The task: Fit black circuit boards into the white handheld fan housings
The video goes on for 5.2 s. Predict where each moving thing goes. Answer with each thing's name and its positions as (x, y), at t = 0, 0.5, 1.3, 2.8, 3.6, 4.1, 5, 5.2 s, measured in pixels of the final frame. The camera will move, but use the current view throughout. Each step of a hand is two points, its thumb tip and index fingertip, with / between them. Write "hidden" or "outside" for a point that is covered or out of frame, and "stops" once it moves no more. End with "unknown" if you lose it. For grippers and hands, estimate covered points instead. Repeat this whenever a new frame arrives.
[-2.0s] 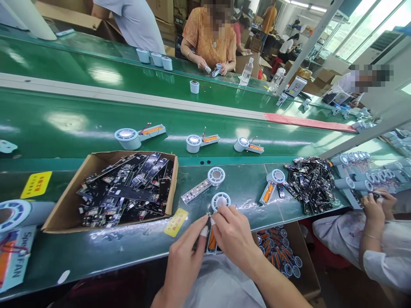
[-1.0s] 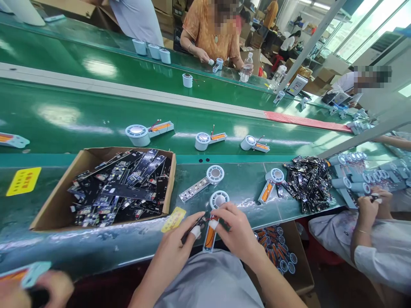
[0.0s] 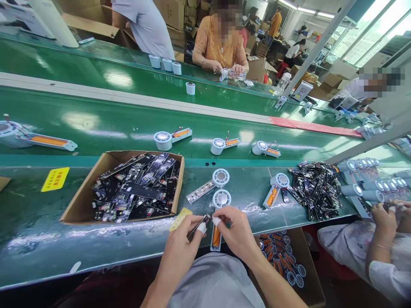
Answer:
white handheld fan housing: (219, 217) (219, 217) (219, 210) (212, 210) (210, 207) (214, 212) (216, 201) (216, 196)
black circuit board: (198, 228) (210, 232) (232, 237) (237, 233) (230, 219) (215, 219) (230, 223) (226, 217)
left hand: (201, 225)/(205, 221) (203, 231)/(212, 219) (207, 222)/(219, 213) (218, 219)/(215, 207) (212, 216)/(209, 206) unknown
right hand: (218, 219)/(209, 221) (218, 217)/(211, 221) (223, 215)/(221, 216) (228, 221)/(229, 218) (232, 218)/(227, 218) (212, 221)/(222, 242) (226, 222)/(222, 206) (228, 222)/(223, 202)

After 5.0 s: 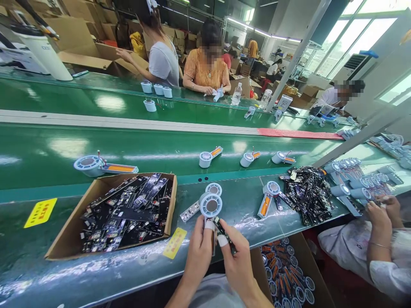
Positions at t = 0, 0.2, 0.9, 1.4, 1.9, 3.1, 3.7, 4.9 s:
white handheld fan housing: (210, 216) (210, 211) (218, 211) (217, 211) (218, 210) (215, 213) (216, 213) (224, 215)
black circuit board: (225, 237) (220, 232) (222, 229) (234, 237) (238, 245) (229, 237) stops
left hand: (209, 220)/(211, 214) (210, 223)/(209, 212) (215, 218)/(221, 209) (214, 218)/(215, 207) (223, 220)/(220, 210) (214, 216)/(214, 210) (216, 215)/(218, 213) (223, 218)/(224, 212)
right hand: (220, 237)/(215, 221) (222, 237)/(217, 216) (226, 244)/(225, 218) (232, 236)/(224, 223) (236, 250)/(227, 230) (235, 247)/(228, 227) (235, 245)/(228, 224) (225, 255)/(230, 214)

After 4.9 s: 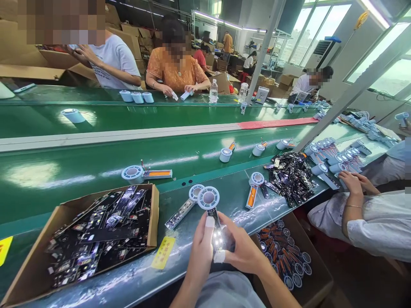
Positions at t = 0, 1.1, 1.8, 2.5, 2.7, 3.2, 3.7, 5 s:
white handheld fan housing: (211, 214) (224, 202) (223, 203) (221, 202) (221, 200) (220, 198) (223, 201) (224, 201)
black circuit board: (217, 233) (228, 213) stops
left hand: (209, 217)/(211, 211) (187, 223)/(189, 212) (191, 233)/(192, 217) (193, 234)/(193, 215) (193, 234)/(191, 215) (193, 236)/(191, 215) (193, 230)/(194, 210) (192, 227)/(193, 211)
right hand: (214, 252)/(215, 212) (231, 223)/(223, 208) (232, 222)/(226, 210) (233, 224)/(226, 210) (233, 224)/(225, 210) (232, 226)/(225, 211) (231, 225)/(224, 205) (226, 221)/(222, 205)

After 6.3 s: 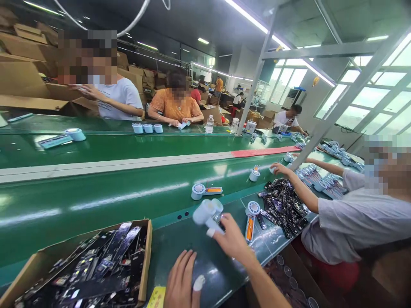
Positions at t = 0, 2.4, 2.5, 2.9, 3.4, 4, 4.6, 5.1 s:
white handheld fan housing: (215, 214) (243, 177) stops
black circuit board: (221, 224) (247, 179) stops
white fan housing with circuit board: (207, 217) (236, 176) stops
white handheld fan housing: (205, 191) (202, 233) (202, 232) (203, 231) (198, 234) (198, 243) (197, 244) (195, 238)
white handheld fan housing: (255, 175) hidden hidden (235, 244) (223, 234) (215, 241) stops
white handheld fan housing: (251, 218) (251, 218) (251, 218) (251, 218) (251, 218) (252, 213) (236, 220) (239, 227)
black circuit board: hidden hidden hidden hidden hidden hidden (134, 256) (167, 282)
left hand: (192, 277)/(195, 253) (211, 247)/(203, 225) (208, 247)/(201, 226) (197, 254)/(200, 233) (196, 255)/(196, 236) (201, 271)/(201, 249) (131, 257)/(134, 255) (166, 263)/(161, 264)

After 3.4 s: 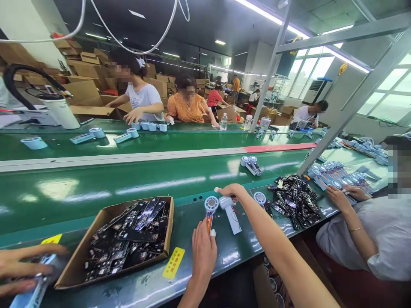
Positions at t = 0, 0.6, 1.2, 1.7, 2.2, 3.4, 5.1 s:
white handheld fan housing: (210, 215) (210, 222) (208, 222) (207, 218) (207, 220) (203, 239) (202, 238)
white handheld fan housing: (230, 214) (222, 218) stops
white handheld fan housing: (259, 204) (259, 202) (244, 207) (247, 213) stops
black circuit board: hidden hidden (161, 222) (183, 240) (202, 225) (175, 246) (187, 253)
left hand: (208, 233)/(208, 218) (211, 244)/(212, 227) (159, 222)/(161, 222) (183, 226)/(179, 228) (205, 224)/(206, 218) (175, 240)/(172, 235) (198, 245)/(197, 247)
right hand: (214, 189)/(225, 198) (239, 197)/(242, 194) (237, 203)/(235, 195) (210, 221)/(207, 224) (211, 215)/(206, 214) (206, 240)/(200, 244) (206, 246)/(198, 249)

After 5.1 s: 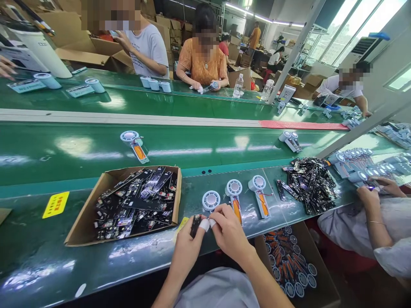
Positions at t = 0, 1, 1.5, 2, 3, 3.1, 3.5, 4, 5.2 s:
white handheld fan housing: (211, 214) (212, 215) (212, 214) (214, 213) (208, 216) (208, 215) (209, 213) (208, 214) (204, 219)
black circuit board: (196, 226) (195, 223) (200, 222) (203, 218) (192, 219) (193, 218) (197, 220) (196, 221) (194, 224)
left hand: (207, 221)/(206, 221) (202, 222)/(201, 232) (199, 227)/(205, 230) (198, 223)/(203, 231) (190, 224)/(195, 210) (189, 226)/(196, 212) (192, 228)/(201, 214) (191, 228)/(198, 214) (194, 225)/(193, 216)
right hand: (215, 221)/(207, 222) (209, 217)/(206, 223) (209, 217)/(207, 224) (212, 215)/(207, 219) (225, 216)/(219, 213) (222, 214)/(217, 216) (218, 208)/(210, 206) (212, 209)/(210, 197) (206, 218)/(198, 221)

